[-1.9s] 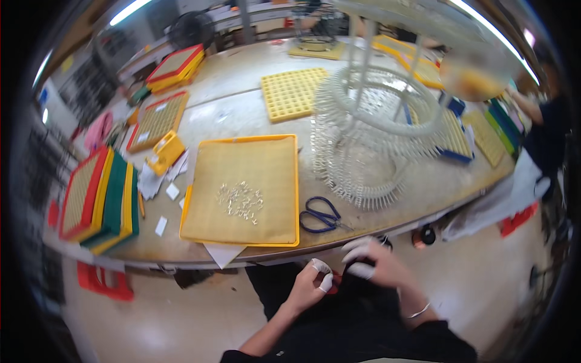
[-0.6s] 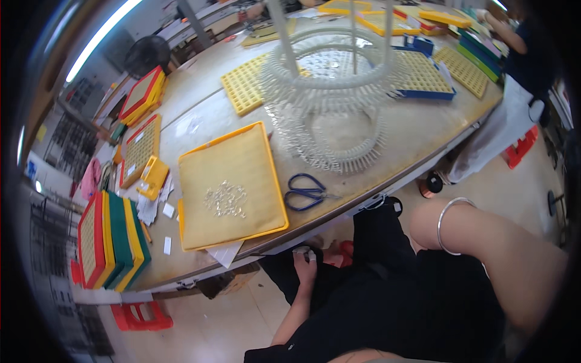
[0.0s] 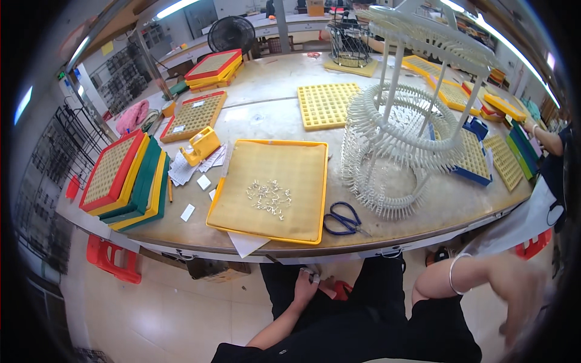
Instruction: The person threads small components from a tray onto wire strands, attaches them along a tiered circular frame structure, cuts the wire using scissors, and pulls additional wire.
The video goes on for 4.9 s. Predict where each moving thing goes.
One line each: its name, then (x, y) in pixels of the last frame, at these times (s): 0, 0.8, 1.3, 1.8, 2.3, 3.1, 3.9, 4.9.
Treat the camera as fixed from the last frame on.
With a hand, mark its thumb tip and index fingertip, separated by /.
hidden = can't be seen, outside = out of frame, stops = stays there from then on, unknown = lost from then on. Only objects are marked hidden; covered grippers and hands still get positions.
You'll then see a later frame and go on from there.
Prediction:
left hand: (316, 276)/(313, 273) (313, 275)/(311, 273) (316, 275)/(314, 274) (317, 277)/(314, 274) (315, 278)/(312, 276) (308, 286)/(302, 284) (320, 281)/(314, 278) (338, 288)/(338, 279)

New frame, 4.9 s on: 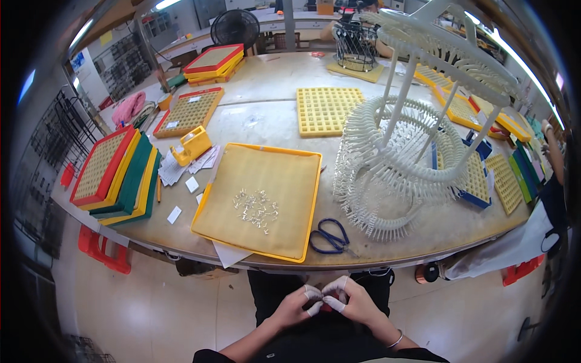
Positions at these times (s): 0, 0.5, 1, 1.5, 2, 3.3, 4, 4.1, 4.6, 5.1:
white tiered circular rack: (404, 143) (404, 143) (404, 143) (404, 143) (404, 143) (404, 143) (404, 143) (404, 143) (404, 143) (394, 160)
thin wire strand: (322, 296) (319, 293) (317, 290) (333, 271) (358, 250) (358, 281) (370, 312) (365, 314) hidden hidden
left hand: (320, 305)/(321, 297) (316, 292)/(313, 286) (314, 294)/(311, 288) (314, 293)/(312, 283) (312, 302)/(313, 296) (353, 285)/(357, 272) (365, 264)/(372, 250) (364, 262)/(373, 246) stops
right hand: (327, 300)/(326, 291) (324, 292)/(320, 294) (319, 294)/(315, 296) (352, 253)/(346, 260) (396, 210)/(388, 220) (366, 281)/(360, 283) (379, 321)/(375, 323) (388, 322)/(384, 321) (420, 216)/(428, 205) (395, 224)/(400, 215)

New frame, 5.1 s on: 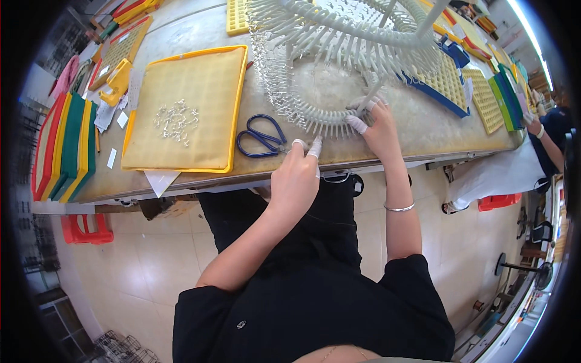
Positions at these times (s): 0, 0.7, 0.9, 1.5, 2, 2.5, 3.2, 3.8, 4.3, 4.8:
white tiered circular rack: (340, 41) (353, 35) stops
thin wire strand: hidden hidden hidden (318, 187) (318, 188) (321, 201) (324, 216) (334, 226) (342, 234) (348, 230)
left hand: (310, 164)/(316, 143) (303, 193)/(310, 164) (303, 223)/(315, 192) (294, 238)/(313, 203) (296, 243)/(313, 211) (298, 239)/(308, 199) (315, 269)/(315, 235) (318, 271)/(314, 242) (309, 274)/(312, 266) (310, 270)/(311, 265)
right hand: (349, 118)/(355, 108) (377, 120)/(380, 105) (396, 142)/(395, 128) (321, 89)/(312, 95) (323, 97)/(309, 86) (327, 92)/(315, 78) (350, 177)/(335, 163) (377, 163)/(363, 141) (380, 165)/(368, 145) (385, 156)/(379, 136)

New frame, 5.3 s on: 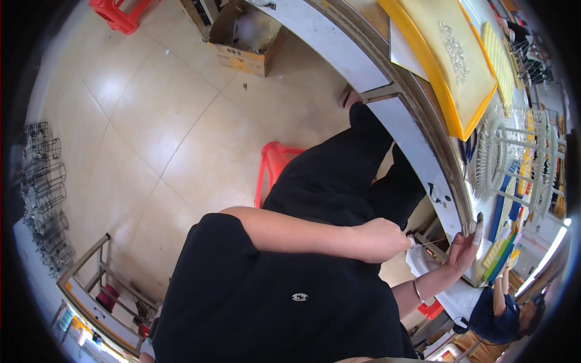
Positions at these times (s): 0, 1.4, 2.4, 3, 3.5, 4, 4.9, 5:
thin wire strand: (430, 242) (426, 220) (425, 228) (451, 204) (442, 199) (424, 195) (431, 227) (429, 243)
left hand: (391, 248)/(395, 245) (390, 237)/(392, 235) (398, 209)/(410, 197) (471, 200)/(488, 175) (452, 191)/(474, 178) (452, 175)/(470, 163) (452, 169)/(459, 165) (451, 168)/(461, 164)
right hand: (478, 228)/(480, 213) (477, 210)/(474, 202) (466, 196)/(460, 188) (439, 205)/(432, 197) (433, 198)/(426, 193) (408, 204)/(398, 197) (409, 278)/(407, 272) (413, 303)/(413, 292)

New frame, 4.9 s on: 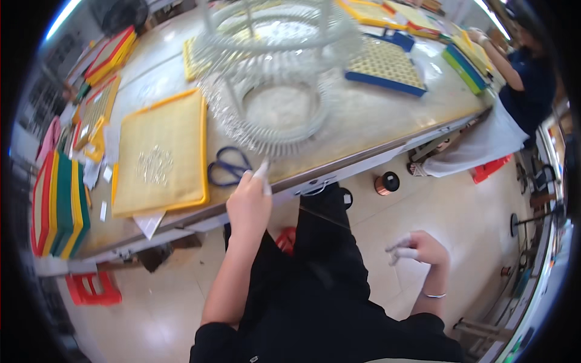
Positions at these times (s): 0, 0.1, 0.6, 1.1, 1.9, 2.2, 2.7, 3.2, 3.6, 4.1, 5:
thin wire strand: (331, 221) (331, 244) (317, 198) (270, 166) (271, 163) (281, 166) (285, 167) hidden hidden hidden (252, 127)
small silver component: hidden hidden hidden hidden hidden hidden hidden hidden (170, 132) (199, 127) (246, 127)
left hand: (269, 180)/(270, 165) (265, 183)/(268, 165) (270, 205)/(274, 181) (278, 220)/(282, 192) (277, 221)/(282, 193) (283, 220)/(286, 187) (284, 224)/(288, 188) (164, 152)/(165, 142) (172, 137)/(170, 134) (192, 134)/(189, 125) (243, 141)/(235, 123)
right hand: (394, 254)/(388, 252) (411, 277)/(401, 269) (375, 224)/(369, 203) (258, 117)/(245, 115) (248, 117)/(244, 107) (260, 112)/(255, 100) (258, 116)/(253, 103) (269, 108)/(264, 93) (262, 122)/(253, 110) (253, 126)/(243, 118) (257, 127)/(254, 124)

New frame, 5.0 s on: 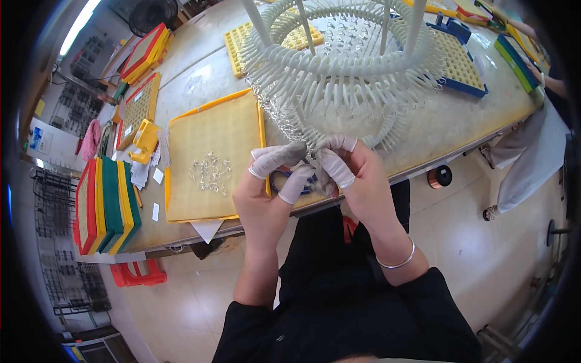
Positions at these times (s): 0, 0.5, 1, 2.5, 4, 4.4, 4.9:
thin wire strand: (314, 156) (316, 159) (310, 144) (314, 139) hidden hidden hidden
small silver component: (308, 155) (313, 159) (298, 139) (311, 135) hidden hidden hidden
left hand: (305, 170)/(296, 153) (305, 167)/(301, 159) (291, 146)/(287, 137) (300, 140)/(299, 134) (228, 154)/(225, 151) (238, 150)/(231, 144) (243, 152)/(241, 146)
right hand: (320, 158)/(316, 151) (320, 158)/(317, 153) (321, 151)/(317, 142) (319, 143)/(317, 139) (330, 148)/(322, 145) stops

